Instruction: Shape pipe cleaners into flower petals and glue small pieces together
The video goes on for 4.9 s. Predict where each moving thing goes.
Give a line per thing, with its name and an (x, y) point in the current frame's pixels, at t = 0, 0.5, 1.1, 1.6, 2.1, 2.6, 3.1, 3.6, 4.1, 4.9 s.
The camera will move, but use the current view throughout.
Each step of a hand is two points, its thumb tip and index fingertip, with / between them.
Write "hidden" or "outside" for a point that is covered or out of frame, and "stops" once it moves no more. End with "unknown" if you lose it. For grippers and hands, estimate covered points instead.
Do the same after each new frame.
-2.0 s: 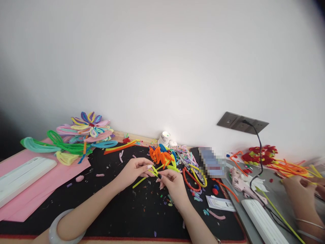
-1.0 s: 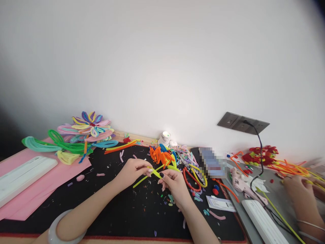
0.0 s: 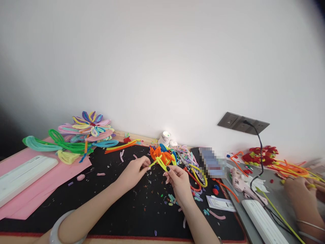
yellow-green pipe cleaner: (161, 164) (154, 170) (154, 177) (160, 171) (159, 179) (156, 169) (156, 169) (156, 167) (157, 169) (158, 179)
left hand: (148, 167)/(149, 167) (157, 172)/(158, 170) (158, 171)/(155, 179) (154, 164)/(153, 170) (154, 171)/(156, 179) (152, 165)/(155, 169) (157, 173)/(159, 180) (154, 166)/(160, 165) (154, 164)/(156, 173) (152, 187)/(145, 198)
right hand: (166, 168)/(166, 169) (159, 174)/(159, 173) (162, 170)/(162, 175) (159, 173)/(157, 182) (157, 174)/(157, 184) (159, 175)/(158, 173) (159, 174)/(160, 174) (162, 173)/(163, 170) (161, 173)/(163, 171) (156, 179)/(158, 177)

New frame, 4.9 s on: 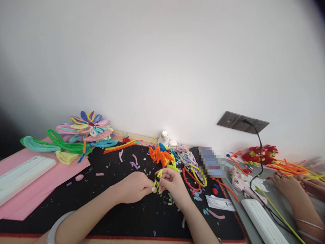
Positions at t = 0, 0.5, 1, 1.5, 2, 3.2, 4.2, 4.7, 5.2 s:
yellow-green pipe cleaner: (157, 179) (159, 177) (158, 173) (159, 173) (161, 172) (159, 171) stops
left hand: (152, 187)/(144, 198) (154, 181)/(148, 191) (152, 176)/(147, 180) (152, 172)/(149, 177) (152, 171)/(153, 176) (151, 170)/(152, 176) (149, 168)/(152, 173) (147, 168)/(153, 172) (147, 167)/(149, 176)
right hand: (155, 179)/(157, 177) (158, 173)/(162, 174) (162, 170)/(167, 173) (163, 168)/(167, 173) (166, 166)/(168, 174) (164, 167)/(168, 173) (170, 164)/(168, 170) (166, 170)/(163, 167) (166, 171)/(164, 169)

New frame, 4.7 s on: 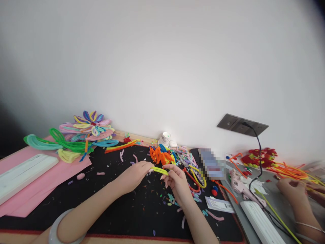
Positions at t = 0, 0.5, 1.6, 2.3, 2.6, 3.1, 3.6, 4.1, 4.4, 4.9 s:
yellow-green pipe cleaner: (159, 170) (160, 169) (159, 173) (160, 175) (160, 177) (157, 173) (152, 177) (152, 178) (154, 178) (156, 177)
left hand: (147, 169)/(153, 172) (147, 167)/(149, 176) (154, 173)/(148, 182) (156, 178)/(151, 189) (156, 181)/(152, 188) (158, 174)/(154, 180) (158, 175)/(153, 178) (159, 176)/(156, 177) (159, 175)/(158, 175) (157, 174)/(158, 174)
right hand: (166, 171)/(163, 168) (166, 171)/(164, 169) (159, 177)/(160, 173) (156, 176)/(160, 181) (157, 175)/(160, 177) (160, 173)/(161, 178) unknown

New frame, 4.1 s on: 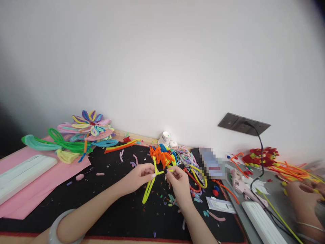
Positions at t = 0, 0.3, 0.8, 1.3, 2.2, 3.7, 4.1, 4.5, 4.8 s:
yellow-green pipe cleaner: (153, 178) (154, 178) (157, 177) (156, 179) (156, 172) (154, 168) (154, 169) (157, 177) (157, 181)
left hand: (159, 177)/(156, 177) (159, 176)/(159, 176) (158, 174)/(158, 174) (159, 179)/(156, 175) (159, 176)/(154, 177) (158, 169)/(153, 174) (157, 172)/(150, 176) (157, 181)/(150, 183) (157, 183)/(150, 186)
right hand: (164, 171)/(167, 176) (161, 174)/(164, 172) (158, 181)/(159, 173) (161, 175)/(162, 172) (157, 182)/(154, 181) (158, 180)/(156, 183) (162, 176)/(162, 181) (161, 175)/(165, 178) (161, 173)/(164, 178)

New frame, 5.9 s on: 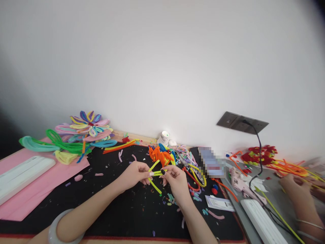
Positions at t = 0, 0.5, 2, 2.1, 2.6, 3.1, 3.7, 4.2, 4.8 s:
yellow-green pipe cleaner: (155, 174) (155, 172) (156, 186) (156, 186) (157, 173) (157, 172) (157, 172) (155, 178) (156, 178)
left hand: (158, 176)/(151, 178) (158, 173)/(151, 175) (155, 194)/(147, 196) (156, 192)/(148, 194) (157, 175)/(151, 176) (155, 173)/(156, 169) (154, 173)/(156, 173) (152, 178)/(151, 187) (153, 176)/(150, 184)
right hand: (161, 172)/(162, 170) (162, 170)/(164, 171) (155, 179)/(155, 181) (155, 178)/(156, 179) (161, 170)/(165, 174) (161, 170)/(166, 174) (162, 169)/(165, 172) (155, 177)/(157, 180) (156, 173)/(158, 186)

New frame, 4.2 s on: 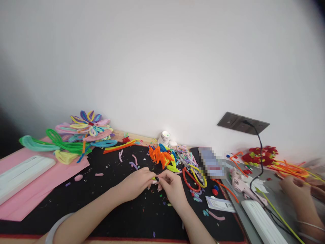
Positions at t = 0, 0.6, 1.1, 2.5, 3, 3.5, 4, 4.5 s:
left hand: (152, 178)/(151, 188) (153, 176)/(150, 185) (155, 179)/(150, 191) (160, 179)/(152, 191) (154, 174)/(153, 183) (153, 174)/(152, 183) (158, 177)/(150, 189) (156, 173)/(152, 185)
right hand: (156, 177)/(157, 180) (156, 174)/(158, 186) (158, 176)/(163, 186) (159, 176)/(163, 187) (157, 172)/(161, 184) (156, 175)/(162, 182) (156, 175)/(161, 184) (158, 171)/(160, 183)

